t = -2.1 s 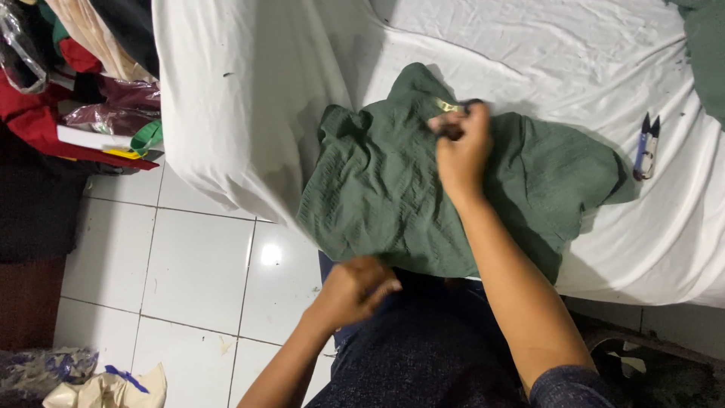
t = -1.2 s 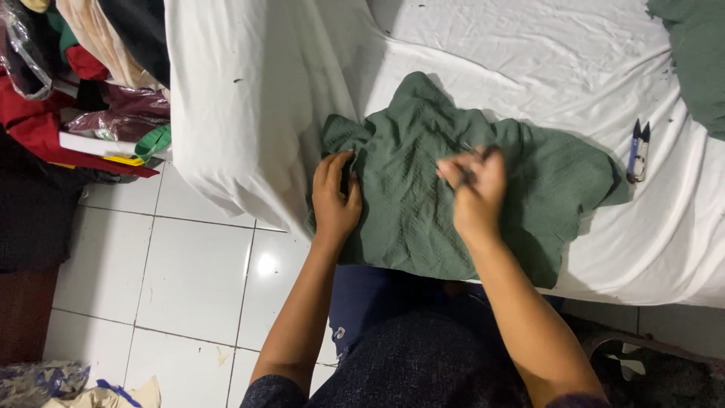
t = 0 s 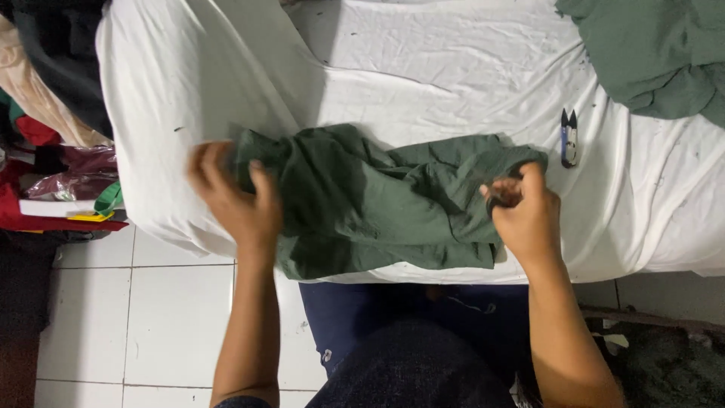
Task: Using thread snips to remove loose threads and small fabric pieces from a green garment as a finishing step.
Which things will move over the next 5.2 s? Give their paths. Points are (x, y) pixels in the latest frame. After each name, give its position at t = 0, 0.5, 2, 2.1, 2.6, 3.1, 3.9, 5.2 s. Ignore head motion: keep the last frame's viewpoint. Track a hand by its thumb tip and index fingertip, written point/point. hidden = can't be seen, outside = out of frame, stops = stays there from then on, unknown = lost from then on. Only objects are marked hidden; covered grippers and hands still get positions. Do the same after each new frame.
green crinkled shirt: (385, 204) (388, 203) (364, 156) (352, 104) (400, 122) (406, 143) (399, 135) (410, 132)
black-handled scissors: (501, 190) (465, 173) (460, 116) (486, 76) (464, 184) (459, 268) (432, 102) (563, 153)
left hand: (262, 164)/(236, 147) (348, 201)/(347, 188) (286, 130)/(271, 116) (258, 81)/(242, 69) (336, 233)/(324, 203) (319, 242)/(318, 237) (383, 214)/(383, 191) (416, 170)/(413, 173)
right hand: (478, 191)/(507, 175) (447, 177)/(467, 164) (467, 135)/(474, 106) (476, 96)/(502, 61) (450, 199)/(464, 154) (466, 268)/(464, 251) (424, 115)/(440, 100) (547, 148)/(577, 149)

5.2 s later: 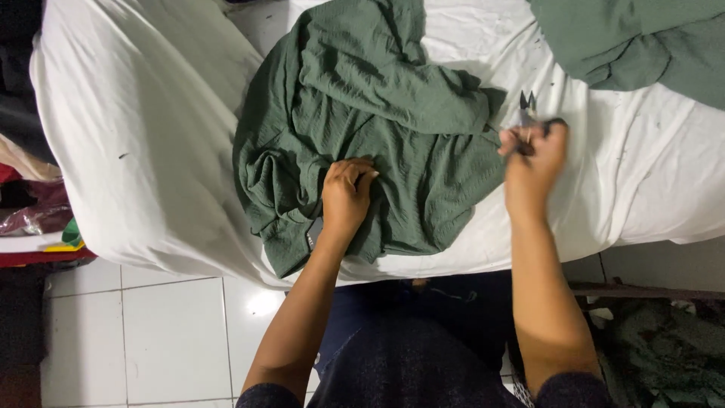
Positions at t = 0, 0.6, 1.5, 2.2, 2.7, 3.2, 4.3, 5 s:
green crinkled shirt: (362, 130) (365, 142) (356, 147) (352, 139) (352, 139) (361, 145) (353, 144) (363, 137)
black-handled scissors: (519, 136) (483, 230) (466, 269) (438, 121) (496, 261) (386, 223) (376, 244) (470, 208)
left hand: (375, 168)/(372, 172) (365, 265)/(355, 268) (380, 244)/(379, 233) (352, 291)/(347, 289) (311, 228)/(294, 213) (242, 221)/(237, 219) (244, 228)/(240, 225) (264, 244)/(243, 222)
right hand: (503, 133)/(532, 131) (461, 235)/(477, 220) (446, 275)/(457, 263) (433, 133)/(445, 117) (480, 271)/(492, 254) (388, 229)/(390, 211) (375, 241)/(386, 228) (449, 212)/(476, 196)

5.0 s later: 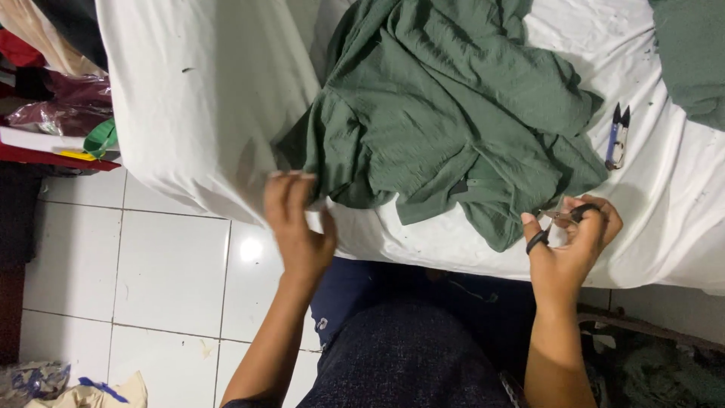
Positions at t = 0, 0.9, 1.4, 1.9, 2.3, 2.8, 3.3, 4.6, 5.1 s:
green crinkled shirt: (453, 113) (453, 117) (452, 119) (452, 113) (449, 110) (441, 114) (441, 115) (450, 150) (454, 132)
black-handled scissors: (555, 219) (465, 213) (416, 185) (427, 156) (402, 122) (437, 218) (454, 228) (477, 211) (418, 117)
left hand: (322, 204)/(309, 177) (383, 201)/(385, 183) (382, 197)/(383, 182) (350, 165)/(347, 166) (367, 233)/(362, 233) (347, 162)/(345, 157) (331, 206)/(333, 208) (368, 169)/(357, 147) (325, 98)/(325, 100)
right hand: (527, 217)/(568, 208) (439, 209)/(457, 207) (424, 183)/(430, 178) (411, 154)/(428, 148) (393, 128)/(411, 113) (406, 227)/(427, 205) (423, 232)/(448, 217) (447, 226)/(458, 205) (403, 124)/(426, 106)

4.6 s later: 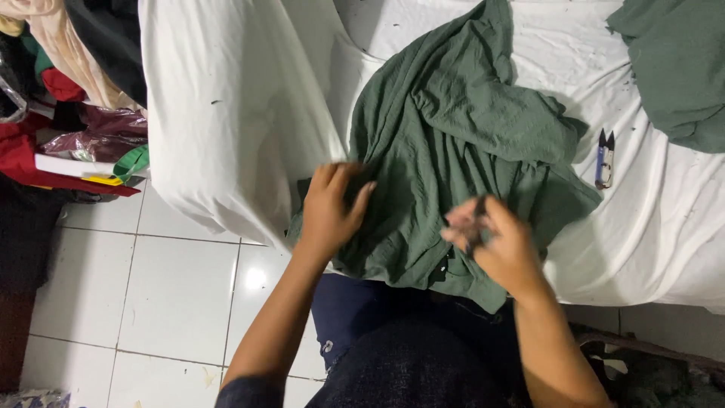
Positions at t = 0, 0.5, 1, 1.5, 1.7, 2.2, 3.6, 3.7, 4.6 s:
green crinkled shirt: (447, 170) (451, 155) (445, 154) (444, 161) (446, 167) (452, 170) (448, 165) (450, 164) (455, 172)
black-handled scissors: (473, 224) (418, 141) (417, 101) (499, 311) (553, 242) (584, 38) (620, 234) (640, 275) (682, 291)
left hand: (372, 187)/(362, 167) (333, 125)/(333, 127) (348, 134)/(349, 132) (323, 131)/(327, 130) (303, 129)/(309, 133) (291, 143)/(297, 155) (462, 218)/(466, 191) (463, 222)/(465, 193) (408, 231)/(409, 235)
right hand: (446, 239)/(456, 219) (404, 149)/(425, 132) (403, 114)/(421, 102) (518, 317)/(511, 310) (523, 238)/(549, 228) (554, 55)/(600, 25) (597, 216)/(629, 223) (610, 258)/(640, 260) (638, 276)/(680, 274)

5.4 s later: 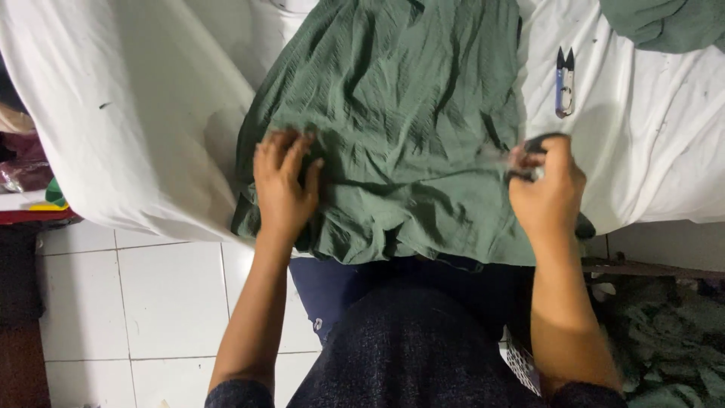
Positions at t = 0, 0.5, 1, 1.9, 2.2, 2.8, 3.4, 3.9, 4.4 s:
green crinkled shirt: (391, 130) (383, 126) (388, 127) (394, 133) (395, 137) (397, 140) (396, 145) (392, 135) (393, 146)
black-handled scissors: (515, 159) (490, 137) (464, 184) (437, 212) (477, 281) (470, 249) (453, 279) (424, 222) (527, 105)
left hand: (324, 162)/(314, 137) (347, 178)/(351, 165) (406, 218)/(405, 207) (402, 227)/(399, 224) (403, 227)/(398, 222) (392, 181)/(387, 182) (374, 183)/(372, 177) (352, 229)/(343, 230) (302, 153)/(275, 128)
right hand: (506, 163)/(523, 153) (497, 141)/(516, 130) (464, 184)/(470, 177) (439, 210)/(447, 207) (467, 286)/(475, 265) (452, 242)/(475, 233) (438, 269)/(455, 268) (435, 224)/(433, 217) (490, 126)/(531, 106)

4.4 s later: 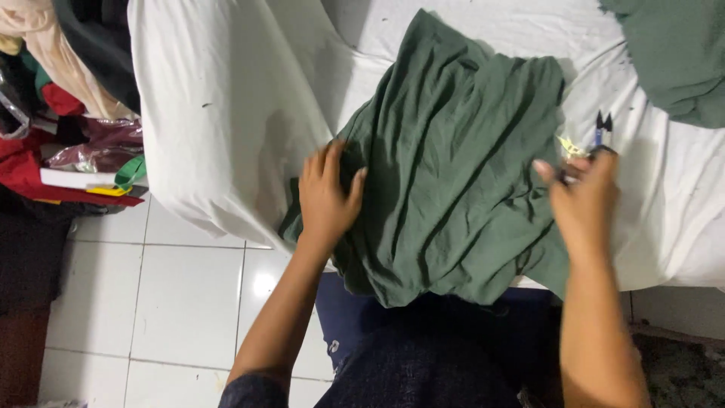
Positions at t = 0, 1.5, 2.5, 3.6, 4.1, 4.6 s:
green crinkled shirt: (447, 176) (423, 171) (437, 196) (442, 189) (441, 180) (435, 183)
black-handled scissors: (573, 156) hidden (526, 190) (539, 180) (555, 203) (456, 150)
left hand: (364, 171)/(344, 146) (257, 170)/(253, 141) (344, 181)/(322, 155) (343, 177)/(323, 138) (341, 204)/(320, 170) (437, 171)/(442, 155)

